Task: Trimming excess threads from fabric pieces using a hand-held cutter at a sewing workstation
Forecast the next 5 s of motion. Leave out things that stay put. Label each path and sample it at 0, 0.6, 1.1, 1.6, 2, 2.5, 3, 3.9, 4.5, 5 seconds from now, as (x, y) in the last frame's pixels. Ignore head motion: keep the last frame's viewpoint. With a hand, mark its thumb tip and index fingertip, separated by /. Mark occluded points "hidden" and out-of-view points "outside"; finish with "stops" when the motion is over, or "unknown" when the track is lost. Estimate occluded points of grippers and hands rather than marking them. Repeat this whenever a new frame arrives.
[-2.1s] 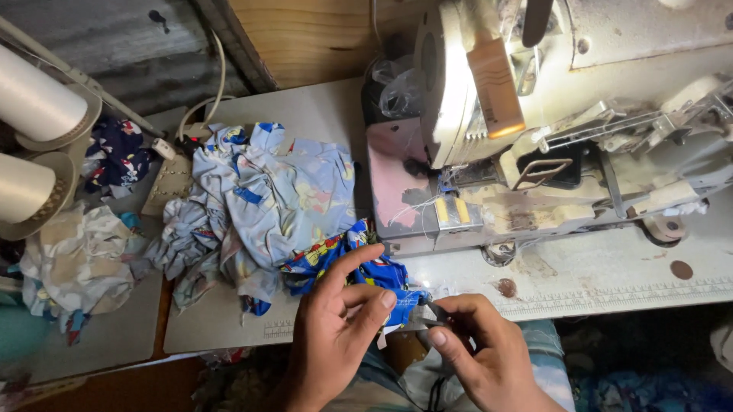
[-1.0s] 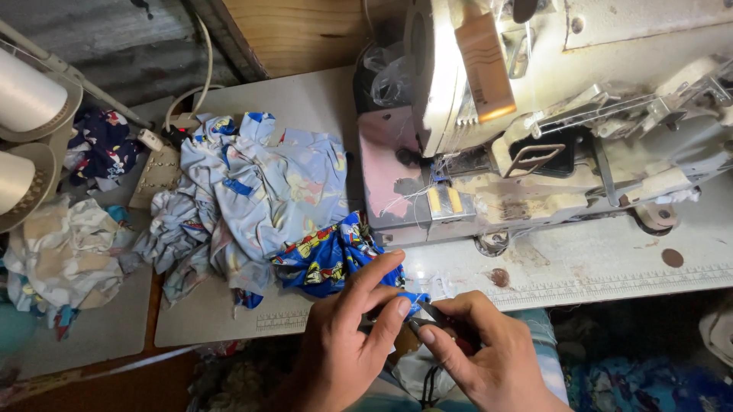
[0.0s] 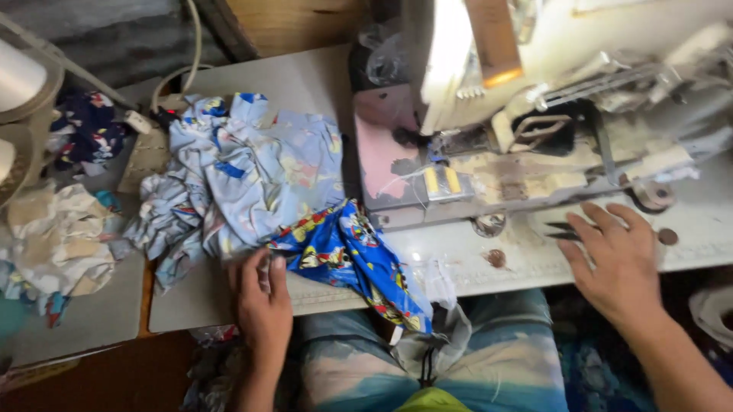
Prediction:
red thread snips: (576, 231) (595, 229) stops
bright blue cartoon-print garment: (349, 261) (350, 311) outside outside (316, 252) (404, 232) (392, 222) (398, 216) (391, 199) (397, 249)
left hand: (277, 261)/(268, 251) (331, 312)/(333, 303) outside/(313, 386) outside (345, 130)/(343, 132) (417, 133)/(414, 125) (406, 105)/(405, 88) (405, 80)/(398, 71) (373, 253)/(337, 170) (316, 307)/(322, 261)
right hand: (563, 238)/(570, 215) (334, 375)/(332, 282) outside outside (368, 284)/(381, 282) (475, 259)/(475, 270) (445, 264)/(444, 254) (445, 260)/(444, 254) (451, 217)/(441, 222) (466, 276)/(456, 270)

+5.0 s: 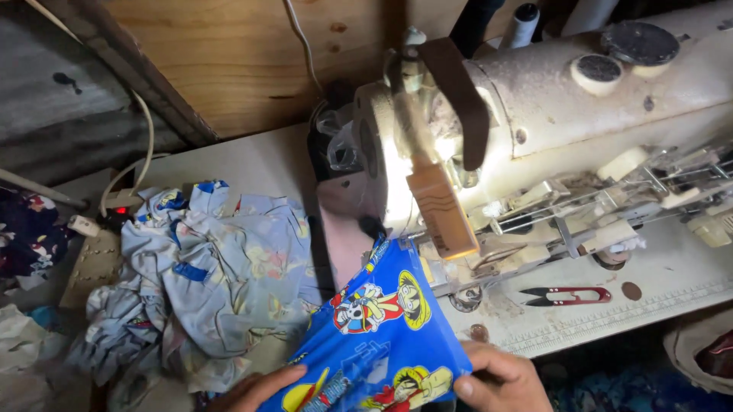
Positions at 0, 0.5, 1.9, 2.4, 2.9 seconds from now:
bright blue cartoon-print garment: (378, 341) (354, 330) (373, 319) (363, 331) (347, 321)
left hand: outside/(299, 363) (265, 372)/(266, 325) unknown
right hand: (454, 381)/(442, 372) (436, 370)/(431, 355) (418, 319)/(414, 316) (436, 379)/(425, 357) (425, 317)/(421, 324)

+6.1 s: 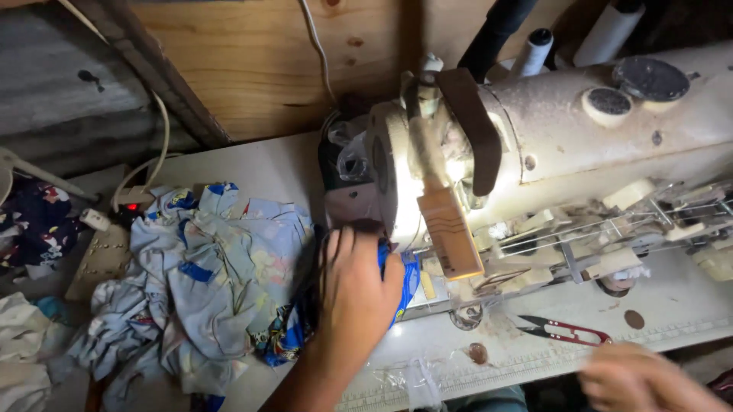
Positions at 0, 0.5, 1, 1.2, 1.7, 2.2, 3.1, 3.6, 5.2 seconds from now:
red thread snips: (565, 332) (565, 332) (565, 332) (565, 332) (562, 308) (381, 287) (428, 353) (389, 368) (536, 345)
bright blue cartoon-print garment: (344, 300) (346, 305) (362, 283) (335, 263) (320, 288) (323, 294) (315, 345) (305, 353) (331, 383)
left hand: (388, 253)/(381, 239) (392, 251)/(388, 250) (376, 212)/(379, 211) (319, 198)/(330, 193) (371, 310)/(339, 291) (321, 298)/(330, 307) (361, 352)/(366, 344) (348, 359)/(353, 354) outside

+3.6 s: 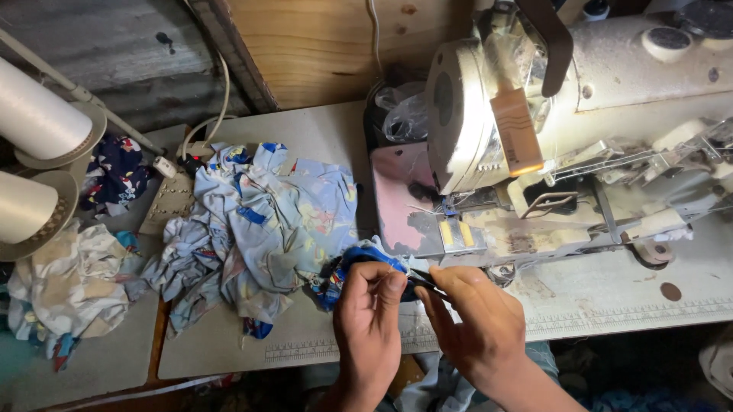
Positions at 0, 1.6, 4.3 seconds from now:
red thread snips: (433, 284) (564, 302) (589, 294)
bright blue cartoon-print garment: (357, 272) (379, 298) hidden
left hand: (395, 278)/(398, 279) (439, 347)/(432, 339) unknown
right hand: (422, 289)/(434, 272) (553, 301)/(549, 297) outside

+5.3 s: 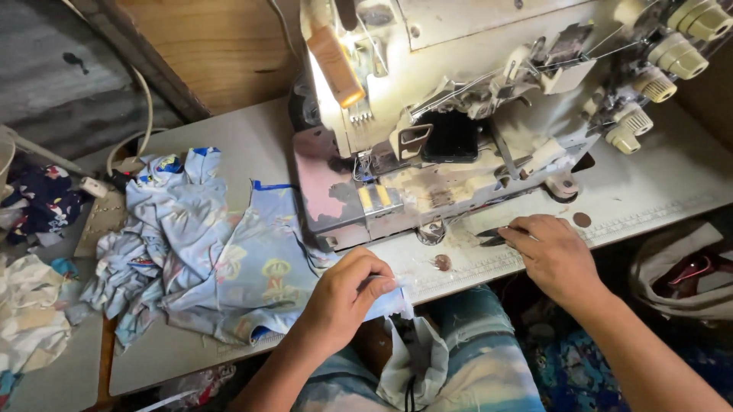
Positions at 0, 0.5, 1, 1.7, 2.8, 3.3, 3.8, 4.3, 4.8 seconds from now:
red thread snips: (506, 236) (424, 308) (441, 292) (533, 222) stops
pale blue inside-out printed garment: (269, 269) (269, 273) (259, 278) (252, 277) (268, 279) (272, 277) (262, 285) (300, 234) (328, 223)
left hand: (392, 280)/(389, 281) (378, 277)/(387, 276) (375, 286)/(381, 286) (380, 312)/(380, 312) (362, 353)/(358, 328) (349, 347)/(350, 329) (332, 346)/(331, 334) (317, 164)/(322, 172) (349, 167)/(343, 155)
right hand: (520, 244)/(502, 231) (415, 304)/(397, 296) (430, 281)/(422, 272) (392, 327)/(393, 326) (396, 350)/(386, 333) (392, 349)/(384, 321) (396, 332)/(382, 318) (371, 225)/(363, 247) (387, 232)/(381, 246)

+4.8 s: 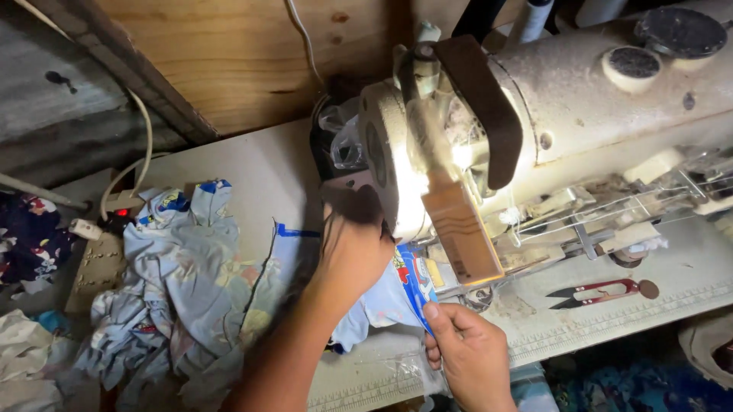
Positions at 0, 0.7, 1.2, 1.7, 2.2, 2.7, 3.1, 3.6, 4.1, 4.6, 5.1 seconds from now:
pale blue inside-out printed garment: (361, 295) (364, 293) (358, 290) (349, 298) (349, 307) (317, 315) (348, 308) (357, 310) (347, 317) (320, 310) (359, 317)
left hand: (385, 228)/(378, 211) (388, 228)/(378, 211) (373, 211)/(368, 211) (390, 245)/(373, 258) (378, 255)/(385, 247) (417, 315)/(394, 317) (408, 322)/(389, 296) (383, 270)/(383, 253) (386, 286)/(364, 284) (413, 327)/(395, 322) (398, 290)/(385, 279)
right hand: (430, 308)/(421, 321) (429, 301)/(434, 314) (419, 304)/(419, 282) (441, 288)/(416, 261) (425, 290)/(425, 285) (404, 324)/(397, 320) (425, 359)/(421, 360) (419, 344)/(413, 332) (416, 312)/(411, 297) (404, 330)/(395, 321) (418, 358)/(414, 348)

